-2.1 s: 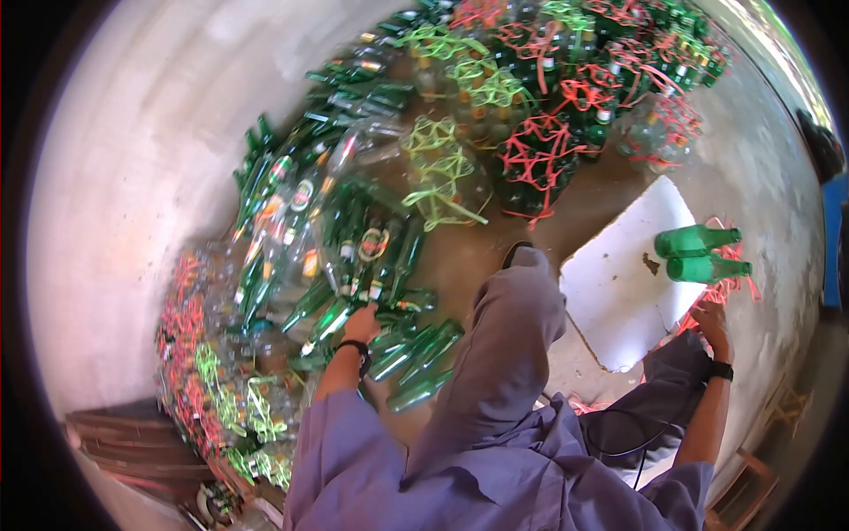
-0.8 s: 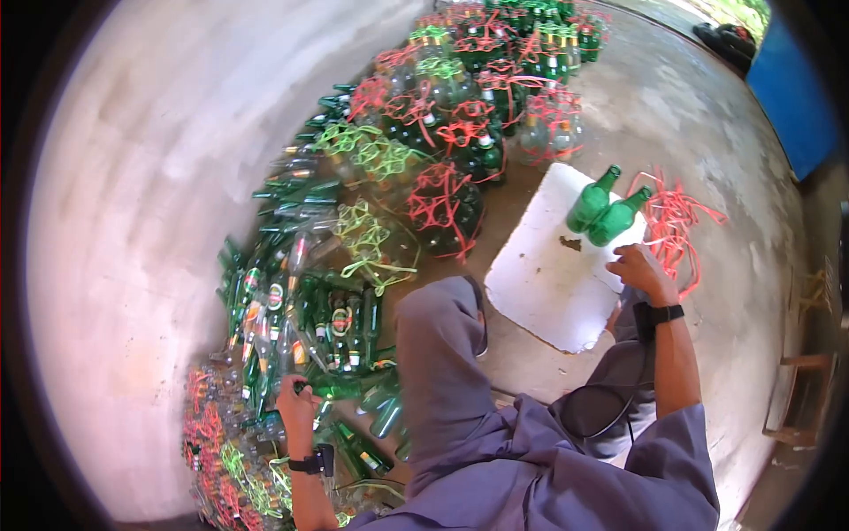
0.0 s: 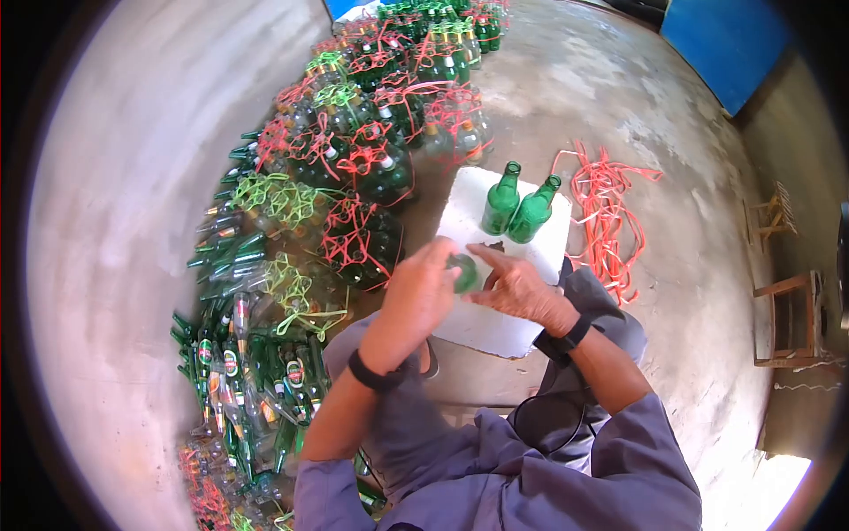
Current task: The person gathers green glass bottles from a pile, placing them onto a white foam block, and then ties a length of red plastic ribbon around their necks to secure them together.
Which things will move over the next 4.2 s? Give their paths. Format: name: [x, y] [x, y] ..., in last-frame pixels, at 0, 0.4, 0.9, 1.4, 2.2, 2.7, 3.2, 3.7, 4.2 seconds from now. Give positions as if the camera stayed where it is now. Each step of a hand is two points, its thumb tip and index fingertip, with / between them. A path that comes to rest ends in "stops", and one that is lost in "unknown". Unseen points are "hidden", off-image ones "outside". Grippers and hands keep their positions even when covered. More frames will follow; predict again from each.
green glass bottle: [501, 202] [501, 202] [501, 202] [501, 202] [504, 193] [502, 191] [488, 189] [469, 186] [464, 186]
green glass bottle: [532, 212] [532, 212] [532, 212] [532, 212] [534, 211] [530, 210] [519, 203] [501, 199] [496, 198]
green glass bottle: [460, 273] [510, 275] [565, 245] [561, 227] [562, 224] [560, 221] [550, 214] [532, 209] [528, 208]
left hand: [448, 271]/[454, 254] [502, 281]/[505, 254] [483, 270]/[481, 252] [480, 200]/[470, 183] [514, 202]/[506, 182] [519, 191]/[508, 185] [501, 185]/[493, 179] [484, 179]/[474, 171] [477, 184]/[467, 172]
right hand: [469, 295]/[474, 254] [497, 293]/[503, 272] [560, 242]/[581, 245] [558, 221]/[576, 227] [550, 226]/[562, 216] [549, 223]/[558, 210] [538, 215]/[546, 205] [520, 211]/[530, 200] [515, 213]/[533, 203]

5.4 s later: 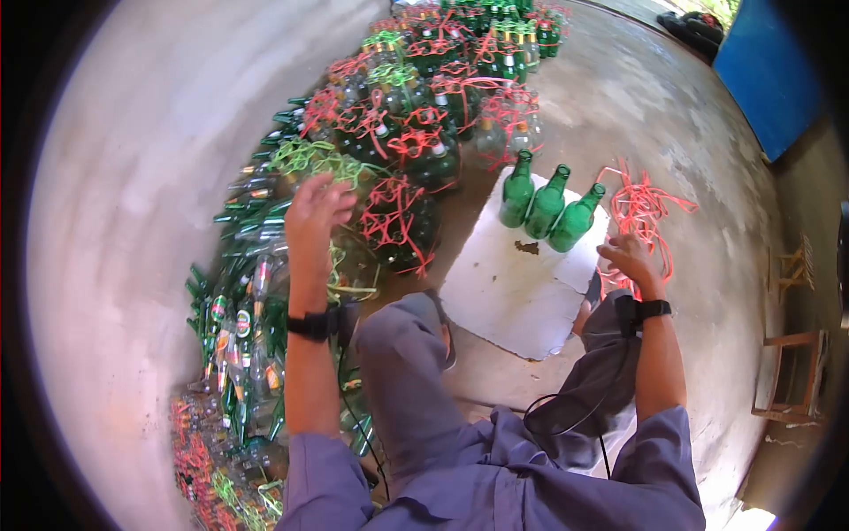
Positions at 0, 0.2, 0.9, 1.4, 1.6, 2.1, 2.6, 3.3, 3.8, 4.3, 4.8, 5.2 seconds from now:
green glass bottle with white label: hidden hidden [341, 414] [346, 416] [342, 418] [336, 413] [309, 403] [455, 306] [549, 263] [558, 253] [518, 228] [499, 223]
left hand: [333, 193]/[331, 174] [316, 323]/[319, 316] [352, 428]/[342, 419] [360, 416]/[351, 395] [360, 415]/[354, 398] [339, 424]/[321, 410] [287, 416]/[266, 403] [396, 344]/[380, 299] [389, 373]/[386, 351] [396, 371]/[392, 358] stops
right hand: [599, 254]/[610, 255] [606, 247]/[608, 243] [629, 296]/[632, 277] [620, 314]/[627, 298] [611, 318]/[621, 303] [607, 313]/[615, 307] [600, 311]/[609, 292] [562, 269]/[541, 278] [579, 239]/[576, 250] [570, 228]/[576, 238] [519, 204]/[529, 216] [491, 196]/[503, 207]

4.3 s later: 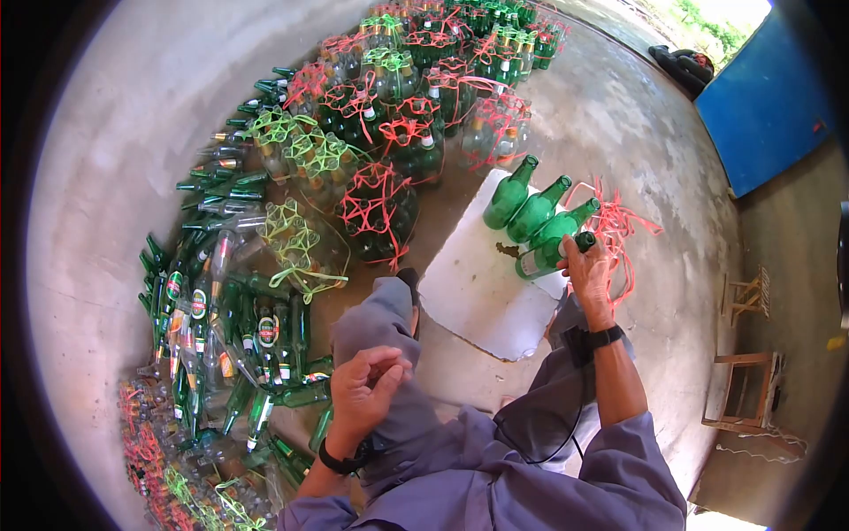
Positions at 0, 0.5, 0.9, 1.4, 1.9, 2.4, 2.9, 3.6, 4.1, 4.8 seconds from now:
green glass bottle with white label: [548, 259] [513, 231] [493, 223] stops
green glass bottle: [338, 410] [338, 410] [338, 410] [338, 410] [338, 410] [338, 410] [340, 402] [345, 402] [330, 395] [291, 371]
left hand: [397, 369]/[395, 354] [395, 369]/[393, 354] [396, 370]/[395, 354] [341, 367]/[343, 354] [299, 401]/[290, 399] [349, 429]/[334, 420] [358, 435]/[343, 431] [360, 437]/[350, 436] [337, 413]/[328, 401] [288, 342]/[284, 340]
right hand: [567, 237]/[569, 247] [524, 208]/[529, 221] [496, 196]/[503, 208] [495, 209]/[507, 207] [526, 251]/[537, 244] [522, 269]/[528, 266] [518, 282]/[523, 280] [504, 296]/[507, 296] [498, 313]/[501, 311] [480, 312]/[479, 306]

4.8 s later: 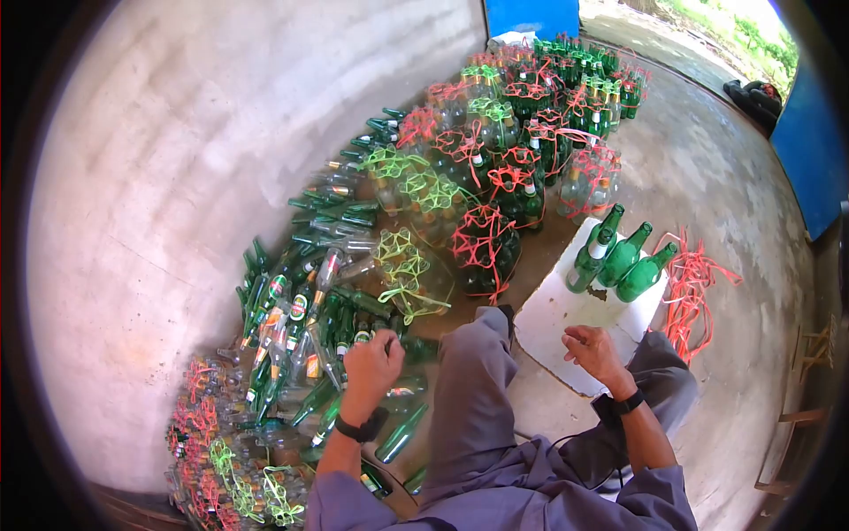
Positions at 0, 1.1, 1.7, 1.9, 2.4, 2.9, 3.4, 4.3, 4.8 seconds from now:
green glass bottle: [411, 349] [593, 343] [606, 293] [609, 283] stops
left hand: [396, 341]/[393, 340] [526, 338]/[526, 320] [488, 352]/[491, 344] [486, 350]/[488, 343] [486, 346]/[491, 340] [486, 346]/[491, 340] [469, 346]/[471, 340] [424, 450]/[423, 448] [425, 444]/[422, 441]
right hand: [567, 339]/[567, 335] [591, 336]/[608, 337] [611, 278]/[620, 284] [613, 267]/[620, 274] [616, 261]/[623, 267] [616, 261]/[623, 267] [614, 266]/[624, 270] [612, 276]/[624, 274] [623, 291]/[641, 277]

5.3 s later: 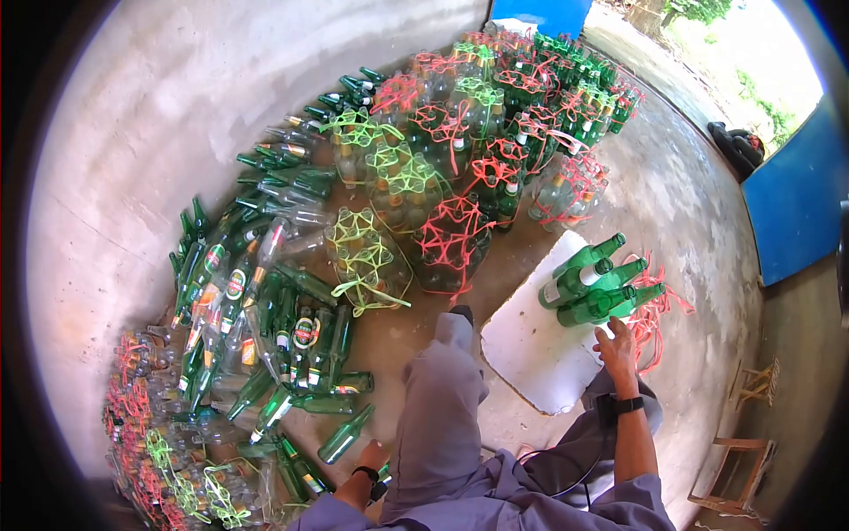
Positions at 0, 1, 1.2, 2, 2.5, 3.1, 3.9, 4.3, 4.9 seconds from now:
green glass bottle: [345, 435] [345, 435] [347, 434] [367, 436] [356, 429] [351, 342] [592, 381] [613, 340] [609, 328]
left hand: [386, 450]/[378, 445] [351, 450]/[342, 442] [353, 434]/[341, 423] [368, 448]/[361, 431] [369, 435]/[356, 426] [384, 368]/[352, 329] [536, 409]/[542, 379] [380, 381]/[384, 376] [394, 441]/[395, 438]
right hand: [598, 330]/[612, 317] [585, 343]/[594, 332] [579, 347]/[587, 339] [560, 364]/[564, 360] [551, 371]/[554, 365] [552, 378]/[555, 361] [614, 369]/[622, 366] [629, 333]/[634, 338] [630, 317]/[631, 321]

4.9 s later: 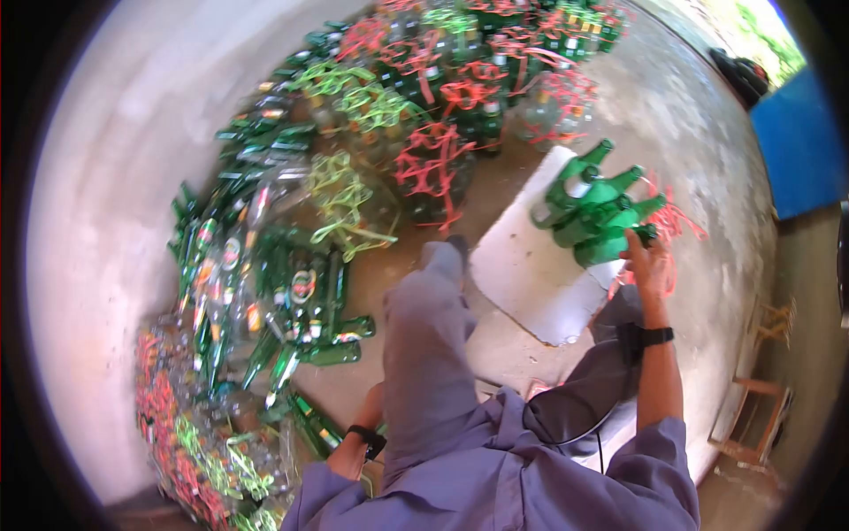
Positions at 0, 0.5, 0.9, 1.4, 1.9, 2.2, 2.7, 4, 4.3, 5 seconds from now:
green glass bottle: [381, 424] [381, 424] [381, 424] [381, 424] [381, 424] [380, 417] [369, 427] [363, 316] [495, 262] [611, 325]
left hand: [397, 385]/[399, 381] [354, 380]/[347, 374] [338, 341]/[323, 333] [355, 363]/[342, 358] [431, 406]/[433, 387] [425, 408]/[422, 403] [386, 398]/[388, 394] [349, 321]/[357, 317] [458, 271]/[483, 270] [499, 335]/[525, 312]
right hand: [629, 232]/[633, 238] [624, 244]/[628, 240] [629, 251]/[638, 242] [635, 258]/[643, 252] [622, 255]/[627, 253] [625, 257]/[630, 258] [619, 260]/[620, 263] [606, 283]/[602, 276] [561, 299]/[570, 263] [591, 309]/[603, 303]

